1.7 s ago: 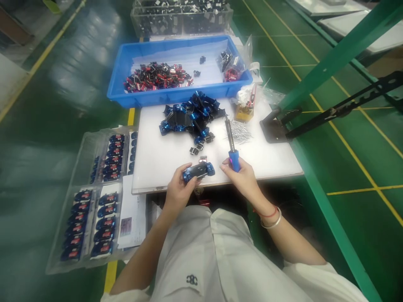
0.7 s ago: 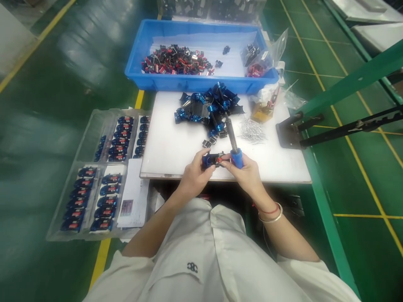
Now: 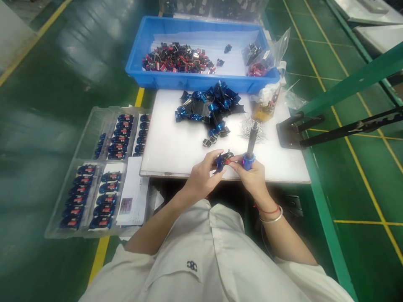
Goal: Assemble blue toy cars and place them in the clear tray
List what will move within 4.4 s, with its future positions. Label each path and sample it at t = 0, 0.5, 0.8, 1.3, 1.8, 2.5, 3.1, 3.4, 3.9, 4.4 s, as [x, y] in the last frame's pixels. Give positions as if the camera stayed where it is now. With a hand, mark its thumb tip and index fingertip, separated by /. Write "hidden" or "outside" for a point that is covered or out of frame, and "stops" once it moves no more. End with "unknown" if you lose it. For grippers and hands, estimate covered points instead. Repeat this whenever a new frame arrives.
blue toy car body: [222, 161] [224, 164] [224, 162] [223, 154] [227, 155] [230, 148] stops
blue-handled soldering iron: [250, 152] [247, 147] [243, 147] [252, 146] [253, 141] [263, 148] [259, 179] [259, 179] [259, 179] [264, 178]
left hand: [224, 172]/[224, 153] [223, 167]/[221, 154] [226, 169]/[225, 160] [230, 157]/[224, 154] [234, 155]/[229, 152] [232, 150]/[228, 146] stops
right hand: [229, 161]/[230, 161] [229, 163]/[227, 162] [229, 163]/[225, 165] [235, 158]/[232, 155] [240, 155]/[234, 151] [256, 158]/[253, 155] [268, 187]/[260, 183] [267, 186]/[259, 182] [267, 185]/[259, 182] [273, 185]/[264, 181]

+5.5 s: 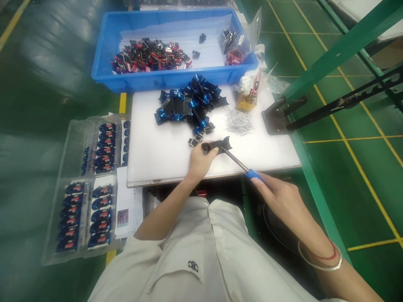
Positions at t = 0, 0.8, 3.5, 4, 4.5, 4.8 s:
blue toy car body: [217, 146] [230, 157] [93, 146] [90, 146] hidden hidden
blue-handled soldering iron: [248, 171] [253, 135] hidden hidden [233, 139] [261, 149]
left hand: [217, 149]/[214, 143] [225, 162]/[230, 154] [92, 144]/[89, 145] [83, 145]/[83, 142] [94, 121]/[101, 116] [158, 121]/[160, 110]
right hand: [254, 176]/[247, 173] [248, 143]/[242, 156] unknown

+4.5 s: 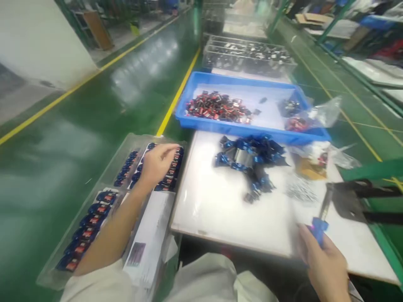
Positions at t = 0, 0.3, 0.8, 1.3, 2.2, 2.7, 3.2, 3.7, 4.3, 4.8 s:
blue-handled soldering iron: [321, 220] [364, 249] outside [379, 225] stops
blue toy car body: [238, 159] [238, 159] [242, 149] [250, 185] [276, 220] [281, 228] [298, 243] [293, 240] [287, 222] [296, 229]
thin metal axle pin: hidden hidden hidden hidden [325, 202] [341, 218] [327, 241] [325, 244] [318, 246] [317, 249]
left hand: [173, 151]/[178, 147] [230, 168]/[234, 158] [247, 151]/[252, 144] [277, 193]/[256, 163] [297, 228]/[281, 210] [303, 232]/[297, 225] [319, 236]/[311, 240] [309, 238]/[307, 237] [302, 236]/[293, 210] [302, 245]/[303, 218]
right hand: [295, 224]/[303, 236] [338, 249]/[329, 253] [391, 281]/[371, 281] [386, 240]/[376, 233] [327, 205]/[324, 210] [351, 225]/[334, 217] [342, 247]/[322, 235] [339, 251]/[324, 248] [335, 256]/[318, 251] [332, 260]/[325, 255]

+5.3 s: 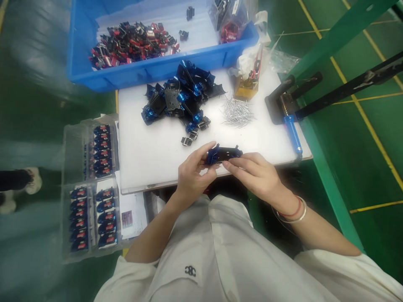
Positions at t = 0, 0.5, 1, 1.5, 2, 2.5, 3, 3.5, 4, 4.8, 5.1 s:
blue toy car body: [223, 154] [224, 155] [224, 156] [224, 156] [225, 156] [225, 157] [225, 156] [228, 157] [232, 160] stops
thin metal axle pin: [220, 164] [222, 164] [222, 164] [223, 163] [223, 164] [223, 165] [226, 164] [227, 166] [229, 170] stops
left hand: [215, 166]/[214, 144] [216, 166]/[216, 145] [217, 167]/[215, 146] [217, 168]/[216, 146] [218, 167]/[216, 146] [220, 168]/[217, 147] [222, 166]/[219, 147] [224, 168]/[219, 148] [221, 172]/[224, 153] stops
right hand: [231, 167]/[224, 165] [234, 168]/[223, 165] [233, 169]/[223, 167] [234, 168]/[224, 167] [235, 169]/[223, 167] [235, 168]/[224, 167] [237, 165]/[229, 169] [237, 169]/[230, 169] [239, 171]/[232, 174] stops

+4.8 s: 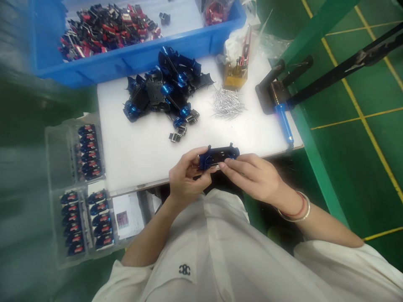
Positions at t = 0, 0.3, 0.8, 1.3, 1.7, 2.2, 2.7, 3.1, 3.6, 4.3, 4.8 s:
blue toy car body: [219, 156] [220, 157] [215, 155] [213, 154] [211, 154] [212, 155] [216, 159] stops
right hand: [229, 167]/[223, 172] [229, 167]/[221, 173] [225, 166]/[217, 167] [224, 164]/[216, 170] [225, 161]/[216, 164] [226, 160]/[222, 165] [229, 168]/[220, 171] [229, 170]/[222, 172] [228, 172]/[223, 175] [229, 173]/[221, 173] [232, 174]/[224, 176]

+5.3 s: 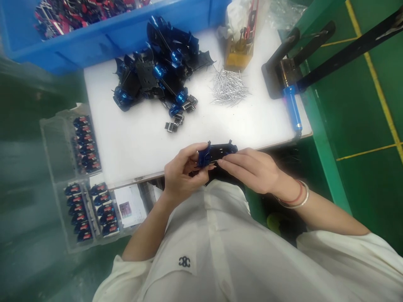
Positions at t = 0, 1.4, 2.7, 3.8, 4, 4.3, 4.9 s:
blue toy car body: [217, 153] [216, 151] [208, 147] [213, 157] [216, 161] [214, 159] [217, 152]
thin metal axle pin: [215, 164] [214, 160] [211, 154] [217, 157] [215, 162] hidden hidden
left hand: [207, 166]/[207, 146] [209, 162]/[208, 143] [210, 157]/[199, 139] [209, 159]/[202, 145] [216, 168]/[219, 157] [217, 163]/[217, 158] [219, 149]/[215, 148]
right hand: [230, 167]/[216, 168] [227, 164]/[217, 165] [223, 155]/[215, 158] [229, 155]/[224, 160] [229, 159]/[225, 162] [224, 157]/[224, 155] [219, 141]/[220, 139]

